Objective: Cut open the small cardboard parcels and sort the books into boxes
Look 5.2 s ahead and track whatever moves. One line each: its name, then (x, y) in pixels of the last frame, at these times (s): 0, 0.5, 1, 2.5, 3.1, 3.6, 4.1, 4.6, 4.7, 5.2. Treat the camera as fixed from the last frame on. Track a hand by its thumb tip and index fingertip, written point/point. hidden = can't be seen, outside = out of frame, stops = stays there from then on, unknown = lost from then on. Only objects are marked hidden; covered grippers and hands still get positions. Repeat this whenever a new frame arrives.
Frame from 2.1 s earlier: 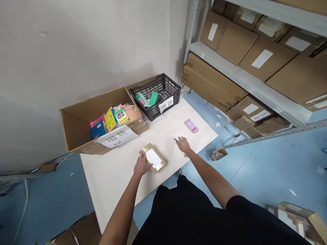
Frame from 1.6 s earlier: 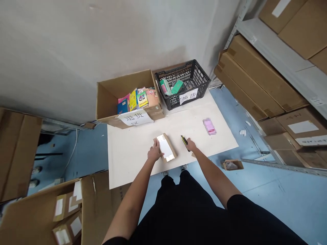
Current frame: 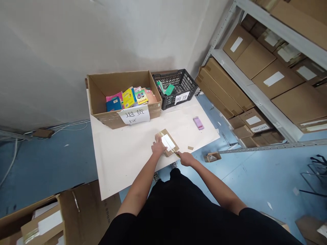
small cardboard parcel: (167, 142) (168, 141) (164, 141) (163, 140) (171, 139) (166, 140) (166, 141) (169, 141) (173, 140) (172, 138)
yellow and black utility knife: (177, 154) (181, 138) hidden (176, 133) (183, 137) (184, 137) (185, 141) (184, 137) (185, 134) (181, 130)
left hand: (167, 147)/(161, 136) (169, 145)/(161, 138) (169, 146)/(164, 139) (161, 145)/(156, 141) (168, 146)/(172, 135) (171, 145)/(165, 138) (171, 146)/(165, 138) (175, 143)/(166, 138) (174, 142)/(167, 138) (174, 147)/(171, 141)
right hand: (182, 161)/(177, 153) (176, 141)/(180, 136) unknown

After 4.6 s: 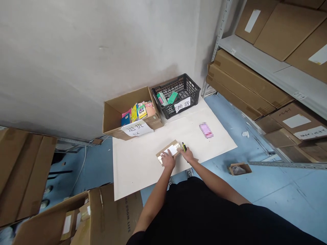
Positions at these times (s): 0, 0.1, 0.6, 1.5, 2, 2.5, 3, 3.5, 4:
small cardboard parcel: (169, 152) (173, 151) (172, 149) (144, 159) (150, 158) (150, 159) (150, 157) (152, 157) (154, 157)
yellow and black utility knife: (184, 148) (185, 145) (181, 141) (151, 159) (148, 151) (146, 151) (156, 164) (167, 160) (168, 156)
left hand: (174, 154)/(167, 149) (173, 154)/(167, 149) (173, 160)/(172, 153) (143, 166)/(139, 155) (152, 165)/(146, 152) (152, 165)/(146, 152) (151, 165)/(146, 152) (156, 163)/(146, 155) (155, 162)/(154, 153)
right hand: (180, 149)/(184, 150) (178, 148)/(184, 147) (179, 138)/(179, 141) (150, 155)/(149, 156) (147, 151)/(147, 147) (143, 154)/(144, 149) (155, 167)/(154, 164) (162, 159)/(169, 152) (166, 150)/(168, 152)

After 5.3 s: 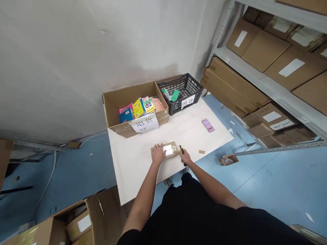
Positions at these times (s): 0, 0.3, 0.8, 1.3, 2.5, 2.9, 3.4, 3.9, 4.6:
yellow and black utility knife: (183, 154) (175, 139) (184, 151) (183, 150) (191, 142) stops
left hand: (165, 151)/(162, 144) (161, 156)/(158, 153) (170, 158)/(173, 146) (168, 156)/(165, 148) (162, 151)/(155, 146) (163, 154)/(155, 152) (157, 154)/(159, 159) (154, 158)/(149, 151) (169, 166)/(167, 167)
right hand: (178, 151)/(181, 153) (168, 143)/(174, 140) (178, 154)/(184, 151) (178, 143)/(180, 149) unknown

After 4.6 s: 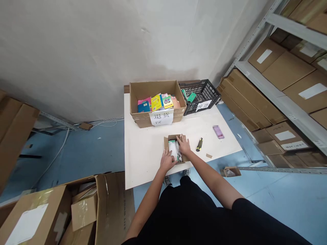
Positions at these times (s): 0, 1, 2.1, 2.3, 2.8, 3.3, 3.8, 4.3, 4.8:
small cardboard parcel: (175, 150) (175, 151) (173, 148) (172, 148) (157, 147) (148, 149) stops
green and white product box: (176, 151) (177, 152) (174, 151) (172, 152) (168, 136) (180, 144) (182, 145) (181, 145) (180, 144)
left hand: (177, 161)/(175, 161) (175, 165)/(174, 160) (172, 163)/(173, 161) (170, 163)/(171, 162) (156, 162)/(156, 161) (148, 163)/(148, 160) (176, 147)/(177, 140) (181, 148)/(180, 139) (179, 139)/(174, 133)
right hand: (180, 145)/(177, 137) (173, 146)/(171, 140) (171, 148)/(169, 143) (169, 146)/(167, 142) (172, 131)/(170, 125) (179, 144)/(179, 137) (181, 142)/(185, 141) (184, 148)/(182, 146) (182, 146)/(183, 142)

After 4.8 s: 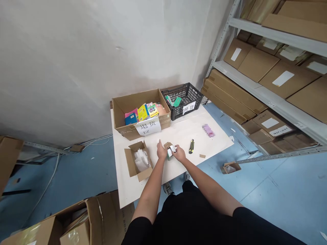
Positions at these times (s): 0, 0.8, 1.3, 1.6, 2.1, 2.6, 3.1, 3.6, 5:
pink tumbler: hidden (171, 151) (173, 135) (169, 134) (165, 133) (164, 132) (166, 133) (173, 134) (172, 152)
left hand: (169, 145)/(164, 139) (172, 158)/(171, 147) unknown
right hand: (173, 152)/(174, 147) (171, 156)/(172, 150) (173, 129)/(175, 124) (168, 126)/(172, 122) (161, 142)/(172, 117) (162, 145)/(173, 120) (165, 146)/(175, 122) (168, 144)/(178, 126) (176, 149)/(177, 155)

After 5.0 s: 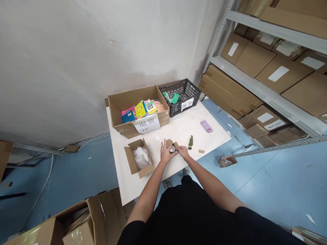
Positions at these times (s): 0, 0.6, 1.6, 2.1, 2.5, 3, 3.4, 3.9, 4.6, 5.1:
small cardboard parcel: (139, 157) (139, 157) (139, 157) (139, 157) (139, 157) (139, 157) (141, 159) (141, 158) (224, 135) (277, 165)
green and white product box: (172, 149) (170, 148) (170, 149) (171, 131) (172, 97) (173, 102) (184, 95) stops
left hand: (177, 154)/(173, 144) (169, 144)/(165, 141) (171, 152)/(167, 147) (171, 132)/(166, 129) (180, 93)/(174, 89) (167, 101)/(163, 95) (143, 148)/(143, 143) (147, 171)/(146, 172) (220, 148)/(220, 148) (262, 161)/(270, 158)
right hand: (176, 145)/(177, 151) (172, 152)/(171, 150) (172, 153)/(173, 146) (174, 132)/(175, 129) (181, 93)/(180, 89) (178, 102)/(176, 94) (159, 133)/(154, 127) (151, 172)/(148, 166) (225, 151)/(223, 150) (270, 170)/(274, 167)

